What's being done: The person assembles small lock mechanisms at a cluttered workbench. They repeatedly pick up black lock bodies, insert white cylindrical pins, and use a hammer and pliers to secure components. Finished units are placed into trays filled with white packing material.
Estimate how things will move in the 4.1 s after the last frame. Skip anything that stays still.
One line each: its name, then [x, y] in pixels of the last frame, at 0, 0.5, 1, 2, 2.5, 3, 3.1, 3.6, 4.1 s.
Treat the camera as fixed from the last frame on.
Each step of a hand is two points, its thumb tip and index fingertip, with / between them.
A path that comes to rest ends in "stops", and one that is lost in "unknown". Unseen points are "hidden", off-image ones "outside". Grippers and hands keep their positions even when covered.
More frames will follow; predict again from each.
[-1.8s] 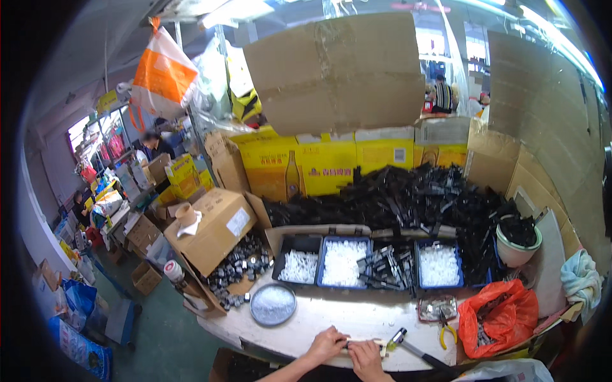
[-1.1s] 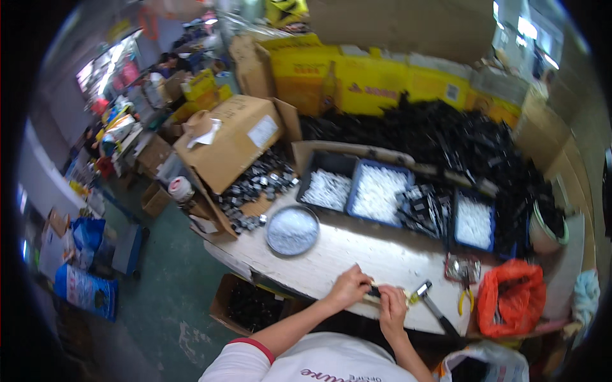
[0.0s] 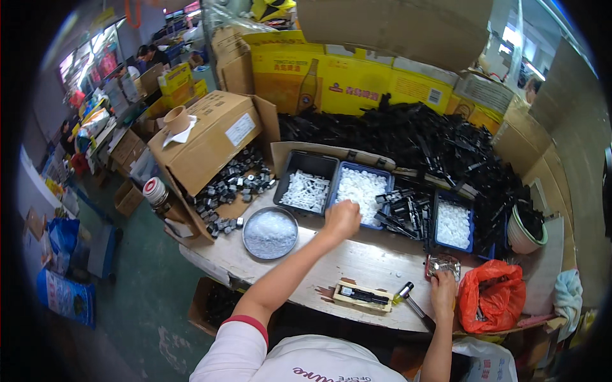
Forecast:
small white plastic gear: hidden hidden [346, 199] [360, 282] [360, 292] [359, 290] [359, 290] [357, 287] [350, 291]
left hand: [360, 218]/[354, 216] [351, 202]/[349, 200] [347, 205]/[349, 198] [358, 282]/[364, 277] [360, 298]/[366, 275] [361, 299]/[368, 275] [361, 298]/[367, 275] [355, 291]/[356, 283] [345, 292]/[348, 285]
right hand: [434, 278]/[436, 275] [434, 271]/[437, 268] [432, 267]/[431, 264] [387, 283]/[387, 281] [370, 293]/[368, 289] [369, 293]/[368, 290] [368, 292]/[367, 289] [363, 290]/[365, 287] [360, 294]/[360, 292]

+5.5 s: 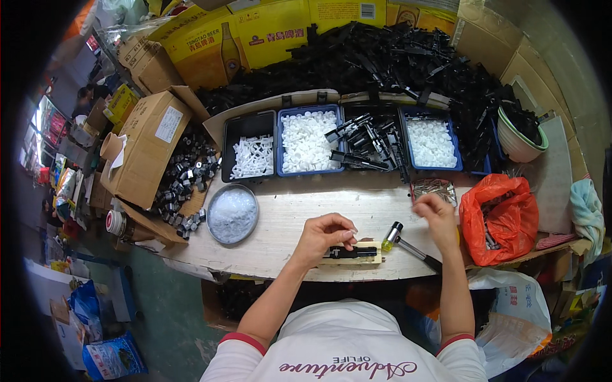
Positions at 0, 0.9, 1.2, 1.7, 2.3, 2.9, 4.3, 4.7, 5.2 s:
small white plastic gear: [353, 232] [344, 249] [342, 251] hidden hidden hidden hidden hidden hidden
small white plastic gear: hidden hidden hidden hidden hidden [428, 154] [349, 229] [352, 238] [345, 251]
left hand: [351, 232]/[352, 229] [337, 251]/[342, 247] [334, 254]/[339, 247] [341, 260]/[342, 247] [420, 161]/[417, 157] [428, 160]/[424, 157] [339, 226]/[350, 228] [335, 234]/[346, 232] [340, 258]/[339, 253]
right hand: [416, 209]/[415, 207] [350, 248]/[350, 244] [350, 255]/[350, 252] [363, 250]/[359, 245] [424, 203]/[424, 198] [432, 194]/[431, 192] [360, 236]/[359, 227] [357, 241]/[358, 235] [354, 253]/[354, 251]

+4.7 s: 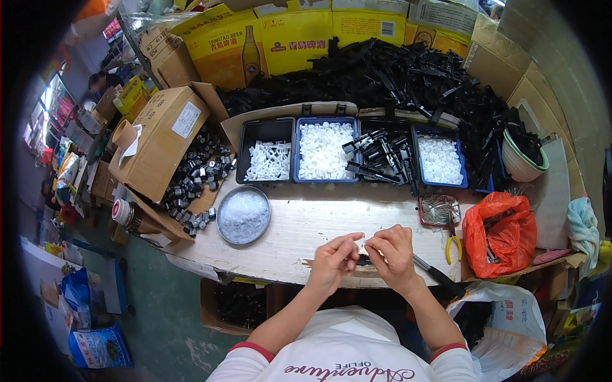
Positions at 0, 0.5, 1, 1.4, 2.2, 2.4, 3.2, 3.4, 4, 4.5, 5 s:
gray metal bar piece: hidden hidden hidden hidden hidden hidden hidden [498, 230] [503, 234] [454, 227] [356, 245]
white cylindrical plastic pin: hidden hidden hidden hidden hidden hidden [265, 153] [256, 189] hidden hidden hidden
small white plastic gear: [364, 245] [354, 259] hidden hidden hidden hidden hidden hidden hidden hidden hidden
left hand: [348, 241]/[358, 240] [348, 266]/[348, 260] [350, 266]/[350, 261] [354, 266]/[356, 256] [315, 195]/[311, 194] [278, 161]/[275, 155] [265, 157]/[265, 152] [250, 193]/[250, 186] [255, 218]/[258, 216] [246, 218]/[246, 216] [255, 226]/[252, 224]
right hand: [369, 248]/[370, 243] [362, 261]/[363, 259] [364, 263]/[363, 260] [450, 233]/[449, 230] [485, 231]/[486, 224] [483, 229]/[485, 224] [494, 226]/[495, 219] [494, 230]/[499, 220] [498, 231]/[502, 225] [456, 236]/[456, 226] [364, 255]/[362, 245]

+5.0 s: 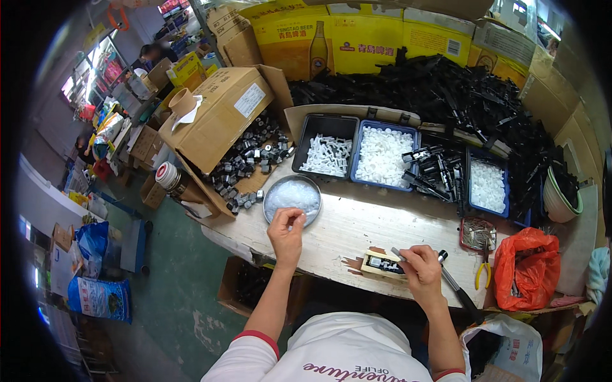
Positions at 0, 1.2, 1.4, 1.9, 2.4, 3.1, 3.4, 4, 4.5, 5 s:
gray metal bar piece: [398, 253] [382, 258] [386, 255] [389, 258] [382, 257] [389, 263] [400, 269] [409, 271] [406, 269] [405, 272]
white cylindrical plastic pin: hidden [332, 238] [362, 248] [354, 244] [346, 240] [374, 261] hidden hidden hidden hidden
left hand: [303, 216]/[301, 213] [327, 238]/[324, 236] [355, 245]/[352, 241] [281, 230]/[279, 231] [341, 240]/[336, 238] [371, 260]/[372, 254] [386, 272]/[390, 266] [390, 272]/[391, 258] [390, 273]/[391, 262] [389, 273]/[392, 269]
right hand: [403, 264]/[403, 254] [389, 266]/[388, 256] [388, 265]/[387, 253] [392, 266]/[394, 256] [384, 266]/[384, 254] [397, 270]/[395, 261] [404, 277]/[403, 267] [418, 280]/[418, 271] [415, 277]/[413, 270] [420, 282]/[413, 273]

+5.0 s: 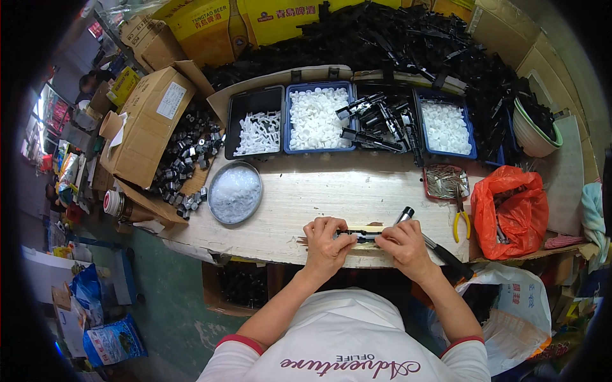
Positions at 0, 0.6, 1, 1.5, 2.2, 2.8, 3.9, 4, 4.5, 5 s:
black plastic lock body: [370, 140] [370, 140] [370, 140] [372, 173] [375, 206] stops
black plastic lock body: hidden hidden hidden hidden [368, 125] [346, 182] stops
black plastic lock body: hidden hidden hidden hidden hidden hidden [385, 141] [377, 182] [372, 186] [372, 186]
black plastic lock body: hidden hidden hidden hidden hidden hidden [442, 99] [442, 99] [437, 98] [440, 116]
right hand: [391, 246]/[380, 239] [384, 151]/[381, 144] [408, 128]/[409, 124] [415, 136]/[421, 133] [374, 136]/[379, 125] [397, 131]/[395, 125] [391, 149]/[393, 149] [392, 149]/[393, 147] [440, 106]/[436, 97] [434, 112]/[432, 104]

